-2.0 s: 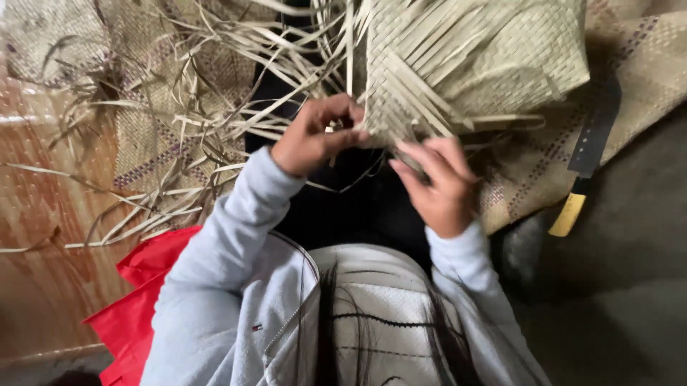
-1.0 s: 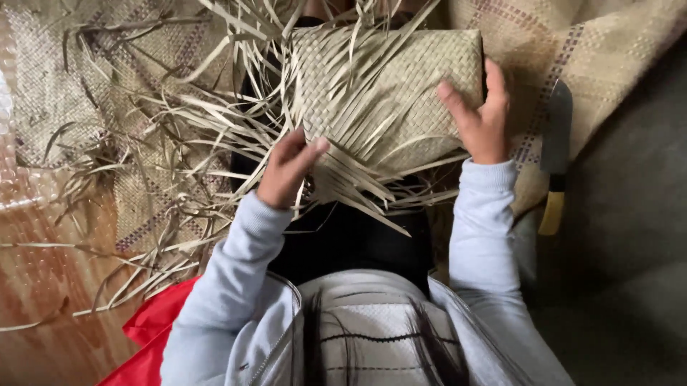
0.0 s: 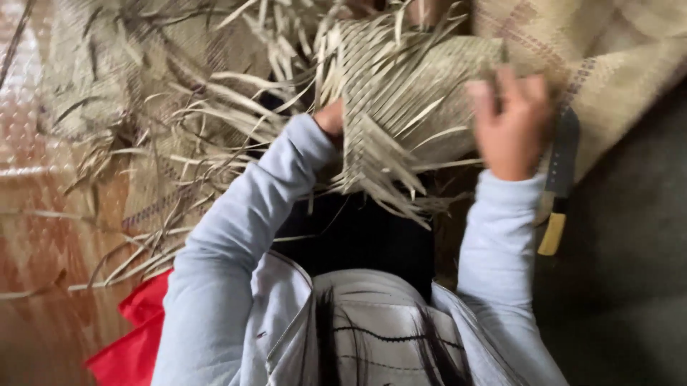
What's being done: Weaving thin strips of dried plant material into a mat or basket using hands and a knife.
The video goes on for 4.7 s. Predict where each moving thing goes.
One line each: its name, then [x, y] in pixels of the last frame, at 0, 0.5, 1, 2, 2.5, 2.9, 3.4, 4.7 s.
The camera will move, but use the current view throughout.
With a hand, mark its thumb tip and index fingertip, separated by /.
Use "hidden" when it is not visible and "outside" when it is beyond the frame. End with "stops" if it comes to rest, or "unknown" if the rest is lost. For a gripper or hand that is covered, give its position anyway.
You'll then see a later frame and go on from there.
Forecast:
woven straw basket: [413, 102] [416, 100] [416, 100] [427, 101] [430, 103] [434, 103] [427, 102] [423, 106]
small dark-handled weaving awl: [505, 133] [493, 178] hidden hidden hidden hidden hidden [364, 155]
left hand: [326, 112]/[338, 113] [322, 385]/[345, 342] outside [354, 141]/[355, 144] [354, 143]/[358, 153] [360, 149]/[362, 154] [354, 148]/[354, 152] [348, 152]/[352, 151]
right hand: [475, 86]/[494, 68] [478, 177]/[470, 171] [421, 211]/[410, 206] [388, 168]/[371, 149] [391, 168]/[374, 153] [392, 164]/[377, 151] [382, 164]/[372, 149] [382, 165]/[363, 150]

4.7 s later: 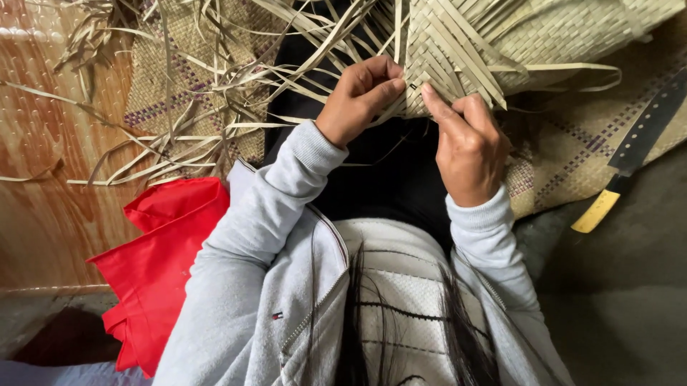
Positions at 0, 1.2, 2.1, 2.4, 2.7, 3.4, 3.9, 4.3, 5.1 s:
woven straw basket: [521, 30] [515, 36] [516, 44] [512, 40] [512, 44] [516, 46] [518, 39] [544, 38] [578, 28]
small dark-handled weaving awl: [421, 93] hidden hidden hidden hidden [423, 105] [424, 106] [445, 98] [444, 96]
left hand: [400, 85]/[406, 86] [397, 91]/[400, 90] [397, 97]/[398, 101] [399, 90]/[406, 89] [401, 94]/[406, 94] [401, 101]/[400, 100] [400, 102]/[398, 101] [399, 84]/[401, 67] [360, 113]/[347, 123]
right hand: [441, 110]/[423, 86] [441, 107]/[417, 90] [445, 117]/[416, 97] [444, 117]/[419, 88] [448, 112]/[423, 91] [436, 112]/[426, 97] [425, 115]/[433, 100] [447, 109]/[457, 100] [446, 104]/[452, 95]

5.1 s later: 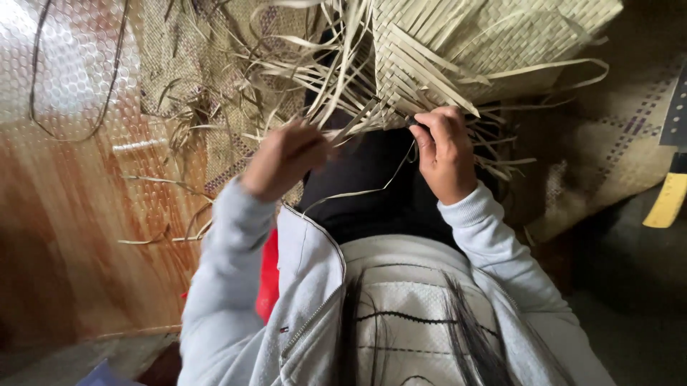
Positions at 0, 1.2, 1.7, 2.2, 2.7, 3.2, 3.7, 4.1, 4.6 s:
woven straw basket: [483, 41] [460, 48] [444, 54] [439, 59] [434, 54] [429, 62] [425, 68] [427, 69] [438, 58]
knife with yellow handle: [676, 139] [676, 139] [676, 139] [673, 117] [655, 120] [498, 130] [457, 158] [459, 169] [555, 145]
left hand: [333, 149]/[326, 159] [448, 156]/[448, 149] [437, 143]/[436, 142] [434, 144]/[434, 140] [424, 147]/[426, 141] [434, 162]/[431, 154] [438, 162]/[427, 154] [434, 168]/[421, 160] [432, 155]/[429, 151]
right hand: [412, 124]/[415, 116] [480, 164]/[471, 168] unknown

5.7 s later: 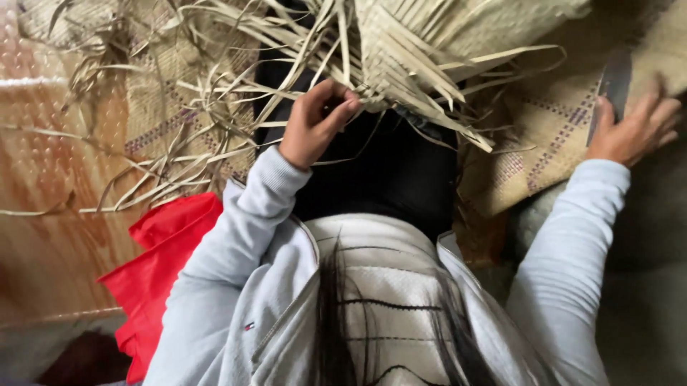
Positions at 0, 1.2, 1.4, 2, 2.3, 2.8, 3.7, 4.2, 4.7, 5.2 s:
woven straw basket: [462, 34] [451, 35] [451, 35] [451, 35] [455, 35] [457, 34] [466, 35] [454, 36] [448, 42] [447, 38]
knife with yellow handle: [606, 113] [596, 143] stops
small dark-handled weaving awl: [408, 115] [392, 106] [391, 104] [391, 104] [391, 105] [393, 108] [392, 103] hidden hidden hidden
left hand: [354, 106]/[354, 105] [350, 88]/[357, 85] [352, 88]/[358, 85] [354, 92]/[357, 88] [358, 95]/[355, 88] [368, 99]/[355, 89] [375, 105]/[365, 69] [376, 69]/[366, 93] [376, 95]/[380, 87] [391, 98]/[393, 79]
right hand: [596, 101]/[653, 80] [396, 116]/[406, 108] [396, 116]/[407, 108] [395, 115]/[406, 107] [393, 116]/[404, 109] [397, 121]/[403, 108] [404, 115]/[393, 101] [406, 115]/[396, 102] [412, 113]/[399, 99] [419, 112]/[401, 95]

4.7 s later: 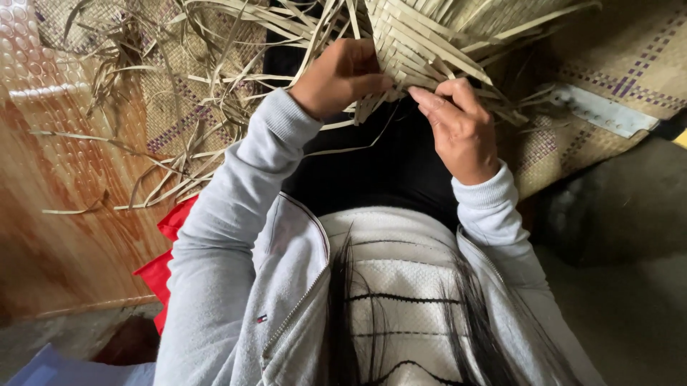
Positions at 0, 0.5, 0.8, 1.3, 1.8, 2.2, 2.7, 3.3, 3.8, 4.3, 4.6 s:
woven straw basket: [462, 27] [460, 23] [457, 29] [453, 33] [447, 34] [455, 31] [449, 28] [462, 13] [468, 6] [476, 9] [474, 4]
left hand: [388, 87]/[392, 79] [403, 90]/[405, 70] [397, 91]/[399, 85] [392, 88]/[390, 89] [372, 68]/[371, 70] [397, 90]/[393, 81] [368, 70]/[361, 59] [370, 66]/[373, 54] [382, 75]/[380, 66] [377, 78]/[377, 72] [382, 79]/[381, 67]
right hand: [425, 104]/[411, 90] [433, 103]/[413, 85] [434, 101]/[407, 87] [439, 106]/[412, 93] [488, 131]/[475, 113] [479, 137]/[483, 132] [479, 140]/[482, 134] [407, 82]/[417, 80] [403, 87]/[418, 82] [410, 91]/[420, 85] [404, 85]/[412, 77]

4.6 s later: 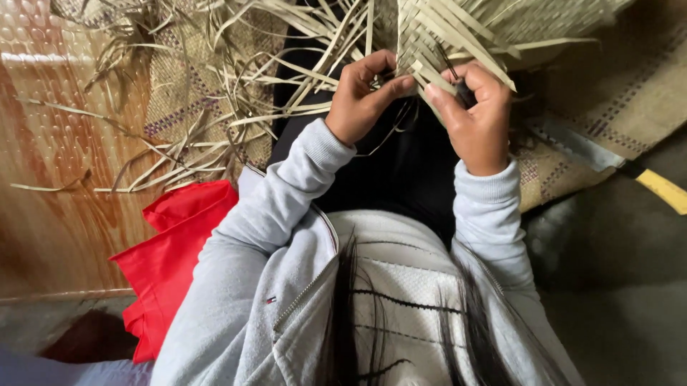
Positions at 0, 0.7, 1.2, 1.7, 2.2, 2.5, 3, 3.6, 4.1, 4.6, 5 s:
woven straw basket: [505, 27] [479, 33] [499, 39] [505, 17] [522, 40] [516, 45] [513, 43] [512, 36] [517, 43] [512, 37] [510, 40]
small dark-handled weaving awl: [457, 83] [461, 111] [596, 96] [516, 96] [421, 95] [421, 91] [419, 91] [419, 97] [412, 98] [410, 104] [407, 106]
left hand: [410, 85]/[410, 74] [373, 43]/[378, 50] [416, 60]/[395, 38] [401, 104]/[398, 54] [402, 110]/[412, 56] [399, 111]/[408, 66] [397, 84]/[401, 90] [399, 88]/[399, 93] [396, 88]/[399, 94] [404, 106]/[404, 109] [390, 103]/[394, 99]
right hand: [430, 93]/[438, 87] [440, 112]/[450, 102] [571, 74]/[597, 60] [592, 63]/[591, 63] [438, 132]/[426, 87] [441, 130]/[426, 86] [451, 128]/[425, 93] [445, 134]/[424, 100] [447, 134]/[414, 96] [431, 129]/[412, 106] [435, 132]/[410, 106]

